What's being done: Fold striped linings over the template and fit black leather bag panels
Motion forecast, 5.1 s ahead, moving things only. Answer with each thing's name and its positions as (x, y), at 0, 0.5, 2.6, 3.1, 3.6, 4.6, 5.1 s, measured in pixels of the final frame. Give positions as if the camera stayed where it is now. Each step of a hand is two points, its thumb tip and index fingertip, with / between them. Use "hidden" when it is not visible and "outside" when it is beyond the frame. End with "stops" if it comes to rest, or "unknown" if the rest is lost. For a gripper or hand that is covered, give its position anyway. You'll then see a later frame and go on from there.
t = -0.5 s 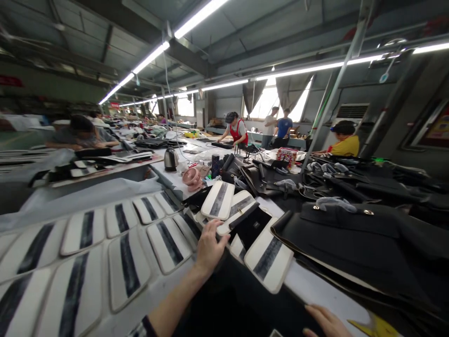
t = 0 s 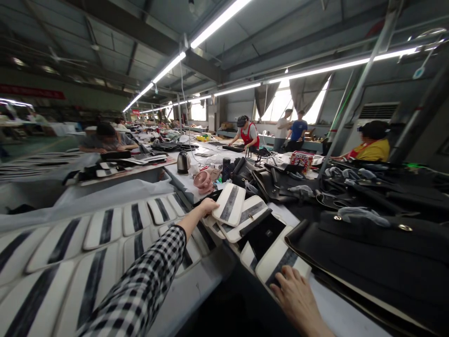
black leather bag body: (235, 309) (235, 309) outside outside outside hidden hidden
cream lining panel with dark stripe: (229, 204) (213, 158) hidden outside outside outside outside
left hand: (220, 199)/(219, 200) (203, 164)/(205, 161) outside outside outside unknown
right hand: (276, 284)/(276, 284) (271, 272)/(276, 284) unknown

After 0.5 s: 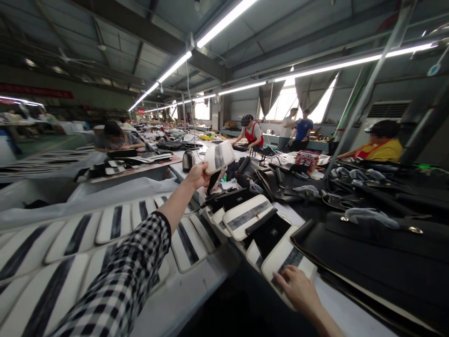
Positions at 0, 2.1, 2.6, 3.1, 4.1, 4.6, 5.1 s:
black leather bag body: (239, 309) outside outside outside hidden hidden outside
cream lining panel with dark stripe: (220, 157) hidden outside outside outside outside outside
left hand: (210, 164)/(212, 160) outside outside outside unknown

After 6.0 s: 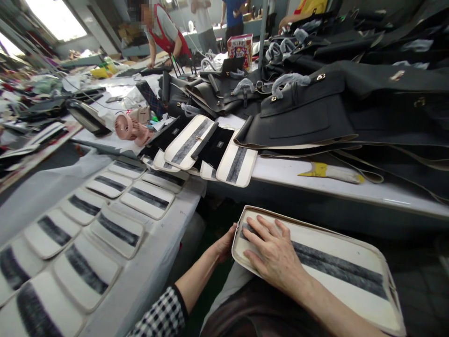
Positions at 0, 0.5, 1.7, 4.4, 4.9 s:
black leather bag body: (319, 230) (320, 231) (320, 230) (305, 221) (305, 223)
cream lining panel with dark stripe: (314, 260) (317, 262) (318, 260) (306, 253) (300, 253)
left hand: (238, 221)/(256, 228) (241, 227)/(246, 219) (249, 227)/(249, 214) (389, 305)/(395, 281) (388, 312)/(389, 281)
right hand: (251, 248)/(242, 231) (252, 248)/(247, 223) (252, 247)/(249, 221) unknown

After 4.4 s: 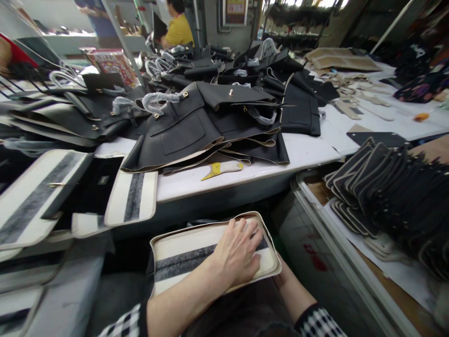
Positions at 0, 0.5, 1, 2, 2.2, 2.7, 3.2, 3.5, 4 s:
black leather bag body: (203, 226) (206, 226) (206, 227) (152, 266) (152, 267) stops
cream lining panel with dark stripe: (209, 256) (207, 258) (206, 256) (205, 256) (205, 255) (202, 258) (203, 257) (203, 257) (202, 261)
left hand: (262, 256)/(262, 235) (264, 261)/(261, 237) (263, 261)/(262, 242) (264, 262)/(263, 243) (262, 261)/(263, 244) (262, 264)/(262, 243) (262, 262)/(259, 243) (261, 262)/(259, 243) (260, 262)/(264, 239)

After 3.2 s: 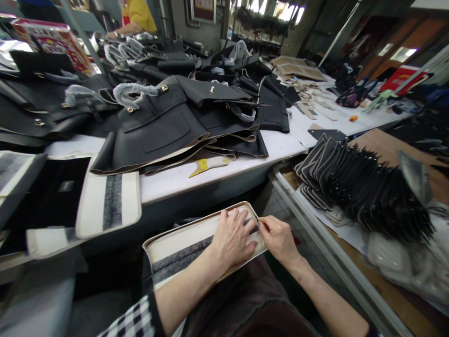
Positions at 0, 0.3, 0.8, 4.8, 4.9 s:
cream lining panel with dark stripe: (202, 248) (203, 249) (201, 253) (217, 246) (214, 248)
left hand: (256, 241)/(252, 226) (256, 241)/(252, 226) (255, 241)/(256, 222) (206, 222)/(215, 216) (197, 226)/(203, 220)
right hand: (262, 222)/(257, 225) (262, 222)/(258, 229) (258, 236)/(253, 237) (198, 200)/(209, 217) (197, 202)/(208, 217)

